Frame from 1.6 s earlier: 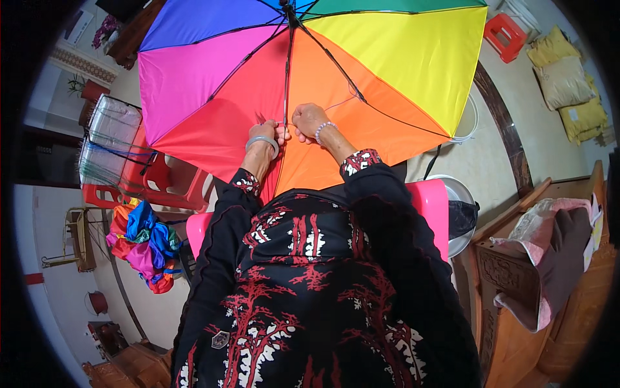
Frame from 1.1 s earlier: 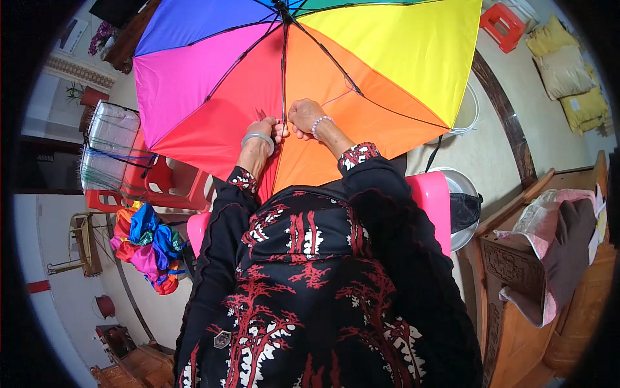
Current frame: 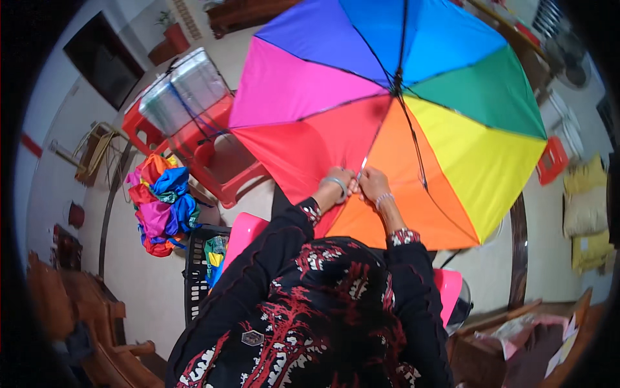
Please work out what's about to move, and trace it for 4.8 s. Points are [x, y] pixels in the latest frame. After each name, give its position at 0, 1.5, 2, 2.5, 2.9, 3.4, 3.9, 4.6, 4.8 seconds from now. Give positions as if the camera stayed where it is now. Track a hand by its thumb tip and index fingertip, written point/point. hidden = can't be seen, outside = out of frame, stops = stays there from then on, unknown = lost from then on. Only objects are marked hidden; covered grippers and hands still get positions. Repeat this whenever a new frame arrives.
left hand: [352, 172]/[354, 178] [363, 145]/[360, 154] [382, 136]/[374, 140] [378, 162]/[370, 162] [374, 175]/[366, 173] [371, 177]/[364, 174] [369, 186]/[360, 187] [365, 181]/[360, 181] [360, 180]/[356, 179]
right hand: [362, 174]/[361, 180] [373, 167]/[375, 172] [370, 166]/[372, 172] [372, 170]/[372, 168] [378, 173]/[375, 165] [382, 165]/[375, 158] [372, 165]/[373, 169] stops

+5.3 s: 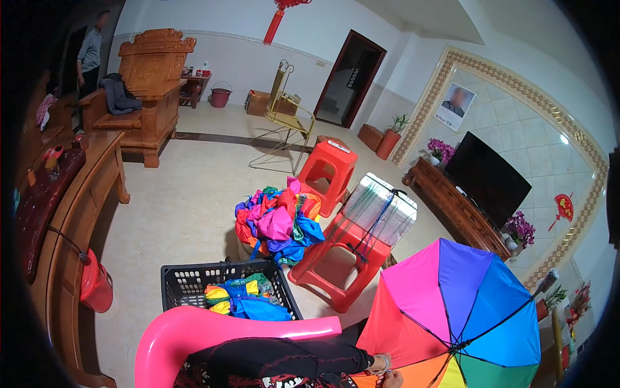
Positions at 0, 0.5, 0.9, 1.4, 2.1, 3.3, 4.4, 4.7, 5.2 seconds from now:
left hand: [373, 362]/[373, 360] [367, 350]/[369, 349] [372, 363]/[375, 364] [381, 366]/[376, 369] [381, 354]/[379, 356] stops

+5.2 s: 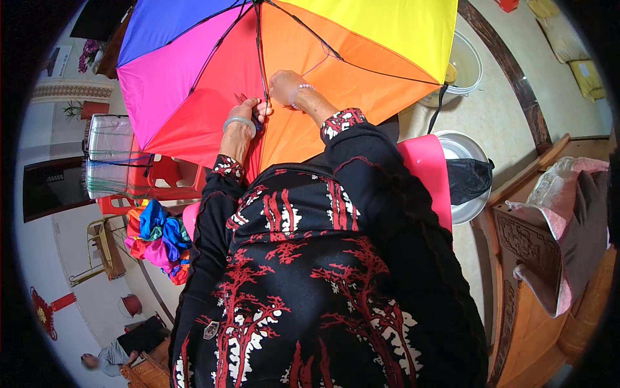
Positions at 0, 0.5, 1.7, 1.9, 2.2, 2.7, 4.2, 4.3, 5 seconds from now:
rainbow umbrella: [260, 8] [261, 9] [257, 2] [262, 1] [256, 2] [256, 2] outside outside [256, 2]
needle with pink thread: [270, 94] [270, 94] [311, 11] [297, 53] [291, 82] [282, 92] [287, 91] [284, 92] [277, 97]
small thread snips: [241, 99] [248, 95] [269, 89] [272, 90] [259, 96] [256, 95] [258, 96] [254, 98] [250, 96]
left hand: [254, 98]/[260, 101] [259, 96]/[265, 100] [279, 95]/[273, 101] [282, 96]/[279, 101] [271, 96]/[274, 102] [269, 99]/[272, 105] [265, 97]/[269, 98] stops
right hand: [273, 88]/[280, 95] [272, 91]/[277, 102] outside [292, 44]/[294, 48] [292, 75]/[294, 77] [284, 91]/[288, 89] [287, 94]/[291, 87] [288, 94]/[291, 87] [281, 97]/[285, 90]

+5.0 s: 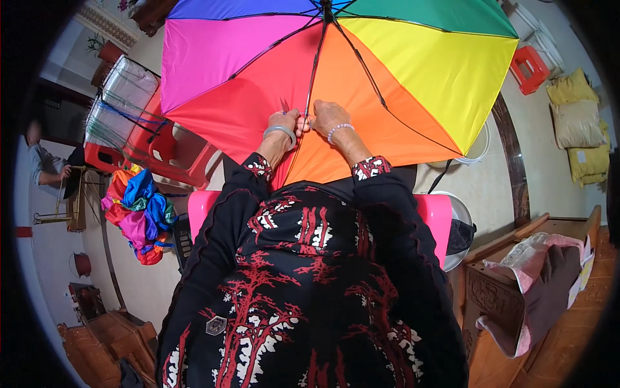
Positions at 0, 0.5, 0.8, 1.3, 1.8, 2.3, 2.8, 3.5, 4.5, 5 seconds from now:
needle with pink thread: [310, 116] [310, 115] [310, 116] [311, 114] [308, 110] [313, 113] [314, 114] [328, 110] [321, 113] [340, 72]
small thread snips: [285, 106] [282, 107] [283, 106] [286, 105] [288, 105] [290, 105] [290, 106] [297, 105] [300, 105] [303, 106]
left hand: [296, 110]/[296, 114] [296, 111]/[297, 114] [295, 110]/[296, 113] [297, 110]/[298, 114] [302, 108]/[303, 114] [302, 107]/[304, 114] [304, 110]/[307, 118] [305, 110]/[308, 114] [307, 111]/[311, 118] [312, 114]/[311, 124]
right hand: [314, 118]/[319, 113] [313, 119]/[321, 113] [313, 119]/[320, 113] [317, 113]/[319, 109] [312, 112]/[313, 111] [316, 107]/[320, 109] [319, 111]/[317, 113] [332, 102]/[333, 105] [325, 110]/[324, 112] [343, 62]/[342, 64]

